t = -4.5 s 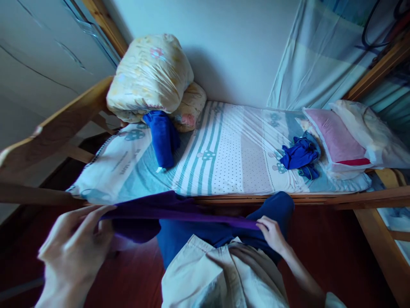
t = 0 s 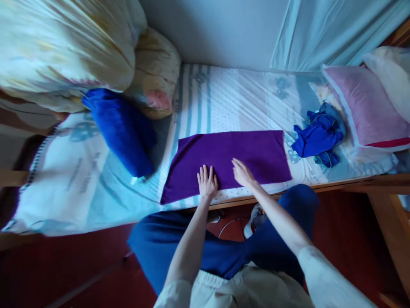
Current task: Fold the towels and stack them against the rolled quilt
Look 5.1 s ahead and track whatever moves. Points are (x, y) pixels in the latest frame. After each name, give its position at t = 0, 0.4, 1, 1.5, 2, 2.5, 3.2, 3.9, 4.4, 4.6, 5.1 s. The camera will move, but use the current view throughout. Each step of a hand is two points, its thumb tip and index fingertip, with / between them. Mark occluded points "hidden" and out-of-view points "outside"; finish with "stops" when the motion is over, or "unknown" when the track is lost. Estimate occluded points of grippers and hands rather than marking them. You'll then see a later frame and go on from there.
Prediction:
purple towel: (227, 161) (227, 161) (227, 161) (227, 161) (227, 161) (227, 161) (227, 161) (233, 154) stops
left hand: (214, 175)/(211, 165) (213, 177)/(209, 167) (213, 179)/(209, 167) (213, 178)/(210, 167) (213, 177)/(210, 166) (212, 178)/(209, 166) (193, 176)/(198, 165) (173, 142)/(173, 138) (175, 134)/(176, 132) (202, 145)/(203, 137) (193, 149)/(185, 139)
right hand: (235, 168)/(230, 160) (214, 176)/(209, 164) (257, 165)/(254, 157) (282, 162)/(280, 155) (267, 162)/(271, 154) (228, 174)/(231, 163) stops

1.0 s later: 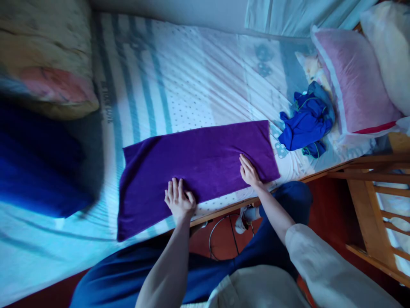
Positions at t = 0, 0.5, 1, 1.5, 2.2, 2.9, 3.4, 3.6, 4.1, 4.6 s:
purple towel: (200, 167) (200, 167) (200, 167) (200, 167) (200, 167) (209, 162) stops
left hand: (188, 192)/(180, 178) (188, 191)/(181, 178) (187, 190)/(181, 177) (187, 190)/(180, 176) (159, 194)/(163, 180) (114, 152)/(114, 145) (114, 140)/(117, 135) (164, 152)/(163, 139) (151, 158)/(134, 146) (191, 177)/(187, 162)
right hand: (241, 166)/(237, 156) (269, 158)/(267, 149) (253, 162)/(256, 151) (207, 183)/(209, 168) stops

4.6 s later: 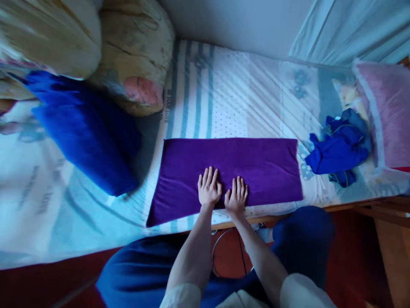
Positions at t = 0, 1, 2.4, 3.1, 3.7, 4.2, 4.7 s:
left hand: (218, 181)/(218, 167) (219, 181)/(218, 166) (219, 181)/(216, 166) (219, 181)/(217, 166) (222, 183)/(220, 169) (236, 198)/(242, 193) (242, 153)/(245, 144)
right hand: (229, 190)/(233, 177) (300, 145)/(300, 140) (292, 136)/(294, 133) (284, 147)/(288, 138) (265, 186)/(265, 179) (242, 209)/(241, 209) (240, 201)/(240, 204)

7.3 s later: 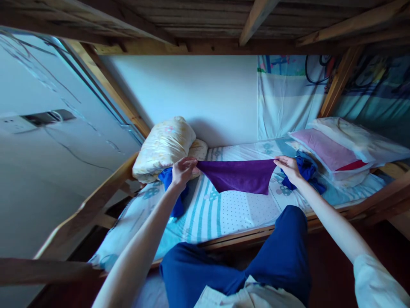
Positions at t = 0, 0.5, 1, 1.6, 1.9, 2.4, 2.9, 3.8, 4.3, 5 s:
purple towel: (238, 176) (236, 198) (232, 170) (236, 197) (236, 198) (238, 203) (237, 203) (237, 206) (235, 202) (235, 202)
left hand: (198, 160)/(195, 160) (196, 179)/(193, 179) (202, 159)/(199, 161) (213, 220)/(213, 217) (214, 224)/(212, 222) (216, 222)/(214, 222) (215, 196)/(216, 197) (214, 184)/(212, 183) (220, 214)/(220, 211) (216, 225)/(217, 219)
right hand: (272, 160)/(274, 158) (268, 170)/(270, 169) (256, 154)/(258, 154) (261, 208)/(261, 207) (261, 211)/(260, 210) (262, 213)/(261, 211) (256, 195)/(255, 193) (253, 180)/(253, 181) (242, 192)/(241, 186) (238, 198)/(237, 190)

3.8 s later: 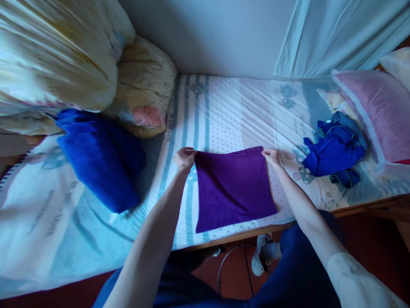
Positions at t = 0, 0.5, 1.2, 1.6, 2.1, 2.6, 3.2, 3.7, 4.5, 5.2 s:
left hand: (196, 151)/(193, 148) (209, 208)/(209, 200) (203, 225)/(204, 213) (219, 208)/(214, 193) (221, 178)/(215, 165) (221, 163)/(215, 153) (216, 188)/(210, 174) (222, 229)/(219, 214) (200, 231)/(199, 225) (199, 226)/(197, 224)
right hand: (262, 152)/(260, 152) (244, 171)/(242, 160) (238, 182)/(237, 168) (257, 199)/(259, 184) (246, 178)/(248, 165) (244, 163)/(247, 151) (249, 173)/(252, 160) (260, 215)/(261, 201) (275, 212)/(272, 207) (273, 208)/(274, 212)

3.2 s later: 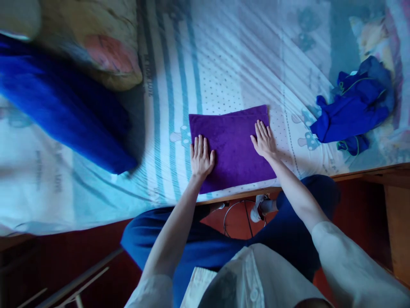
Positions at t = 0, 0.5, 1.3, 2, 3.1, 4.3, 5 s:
left hand: (215, 151)/(207, 137) (224, 189)/(220, 176) (203, 190)/(202, 185) (202, 186)/(200, 185) (200, 190)/(200, 186) (198, 179)/(199, 179) (199, 176)/(199, 179)
right hand: (251, 138)/(254, 123) (260, 179)/(262, 166) (275, 176)/(273, 172) (273, 173)/(275, 176) (272, 177)/(272, 174) (270, 167)/(270, 167) (269, 166)/(269, 168)

